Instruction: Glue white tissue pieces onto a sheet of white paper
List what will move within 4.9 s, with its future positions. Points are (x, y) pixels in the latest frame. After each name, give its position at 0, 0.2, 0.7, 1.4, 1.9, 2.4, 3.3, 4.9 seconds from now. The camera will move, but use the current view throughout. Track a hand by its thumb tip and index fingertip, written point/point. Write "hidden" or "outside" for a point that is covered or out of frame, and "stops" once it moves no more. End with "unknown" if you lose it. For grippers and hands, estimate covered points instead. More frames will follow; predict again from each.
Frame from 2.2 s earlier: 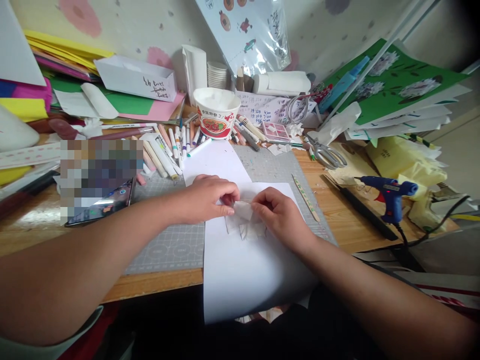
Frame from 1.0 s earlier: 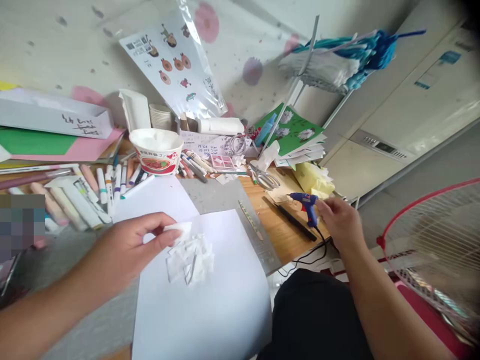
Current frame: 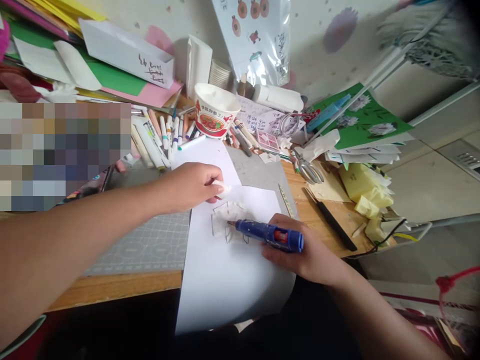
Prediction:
blue hot glue gun: (271, 234) (268, 235) (269, 239) (282, 226) (287, 234) (284, 246) (279, 235) (361, 205)
right hand: (263, 253)/(270, 253) (258, 249)/(277, 253) (260, 252)/(276, 255) (274, 238)/(287, 245) (285, 246)/(290, 249) (283, 253)/(284, 254) (278, 243)/(279, 247) (359, 200)/(358, 198)

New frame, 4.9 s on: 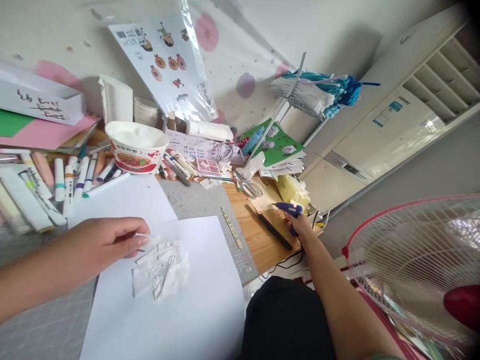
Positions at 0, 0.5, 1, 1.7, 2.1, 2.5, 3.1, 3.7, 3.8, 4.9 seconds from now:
small white tissue piece: hidden (156, 247) (166, 253) (159, 255) (166, 259) (170, 258) (164, 257) stops
right hand: (287, 207)/(287, 205) (301, 212)/(298, 205) (172, 254)/(174, 256) (166, 261)/(170, 264) (172, 262)/(173, 256) (180, 262)/(170, 268) (222, 241)/(221, 244) (235, 357)/(200, 359) (238, 340)/outside unknown

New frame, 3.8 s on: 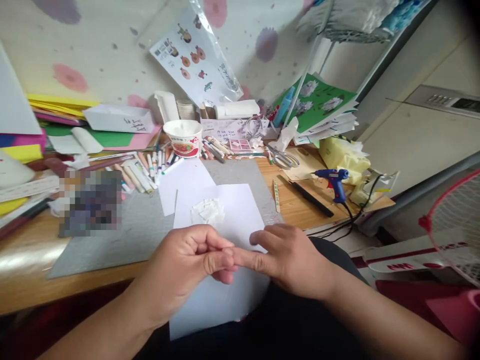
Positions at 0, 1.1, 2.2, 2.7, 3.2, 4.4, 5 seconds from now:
left hand: (240, 255)/(234, 257) (208, 303)/(214, 317) (211, 267)/(207, 296) (196, 177)/(193, 180) (191, 170)/(195, 170) (209, 208)/(214, 204) (209, 209)/(211, 204)
right hand: (255, 255)/(224, 255) (238, 271)/(202, 315) (259, 288)/(240, 288) (255, 204)/(256, 208) (251, 194)/(251, 198) (229, 213)/(217, 203) (237, 203)/(233, 204)

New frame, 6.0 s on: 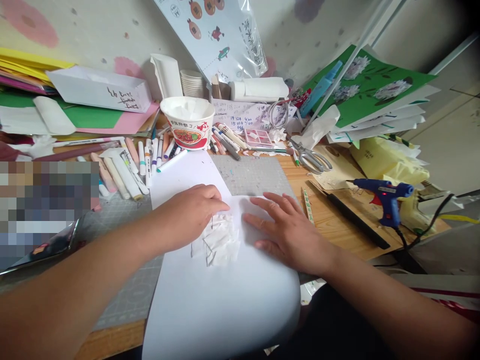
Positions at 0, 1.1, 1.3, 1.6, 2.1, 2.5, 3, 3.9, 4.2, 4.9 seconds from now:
right hand: (253, 246)/(243, 222) (245, 254)/(235, 223) (250, 255)/(238, 229) (254, 254)/(239, 228) (250, 247)/(238, 226) (249, 237)/(236, 229) (249, 231)/(235, 225) (267, 228)/(253, 216) (251, 248)/(237, 227) (246, 242)/(236, 219)

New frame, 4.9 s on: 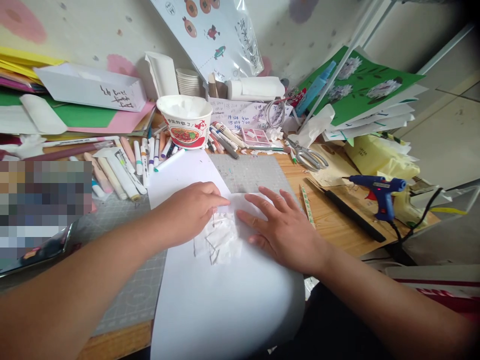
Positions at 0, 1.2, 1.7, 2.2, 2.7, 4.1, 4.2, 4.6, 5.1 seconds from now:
left hand: (213, 205)/(230, 205) (211, 212)/(230, 219) (209, 203)/(219, 213) (225, 203)/(233, 198) (255, 235)/(252, 232) (204, 171)/(196, 177) (201, 170)/(192, 178) (224, 222)/(228, 203) (227, 226)/(230, 224)
right hand: (247, 239)/(237, 217) (248, 239)/(247, 201) (292, 196)/(289, 184) (307, 199)/(306, 205) (270, 225)/(253, 235) (330, 228)/(322, 229) (354, 252)/(354, 255) (340, 323)/(324, 304) (313, 300)/(295, 284)

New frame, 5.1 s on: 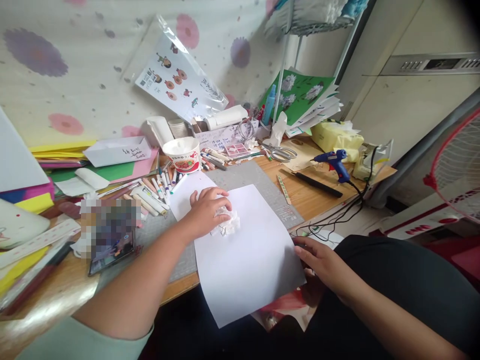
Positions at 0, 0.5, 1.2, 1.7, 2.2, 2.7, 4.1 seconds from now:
blue hot glue gun: (333, 161) (333, 161) (333, 161) (333, 161) (333, 161) (333, 161) (334, 150)
small white tissue piece: (227, 220) (227, 220) (227, 220) (227, 220) (225, 210) (230, 212) (213, 196)
white paper sheet with glued tissue: (245, 250) (248, 258) (254, 257) (272, 240) (259, 233) stops
left hand: (228, 215)/(229, 213) (228, 215)/(231, 218) (220, 198)/(218, 201) (221, 201)/(220, 201) (224, 204)/(227, 203) (227, 204)/(227, 205) (212, 190)/(211, 195)
right hand: (292, 244)/(286, 243) (290, 252)/(288, 257) (295, 250)/(293, 256) (308, 213)/(303, 207) (256, 223)/(241, 212) (237, 207)/(233, 209) (322, 160)/(325, 162)

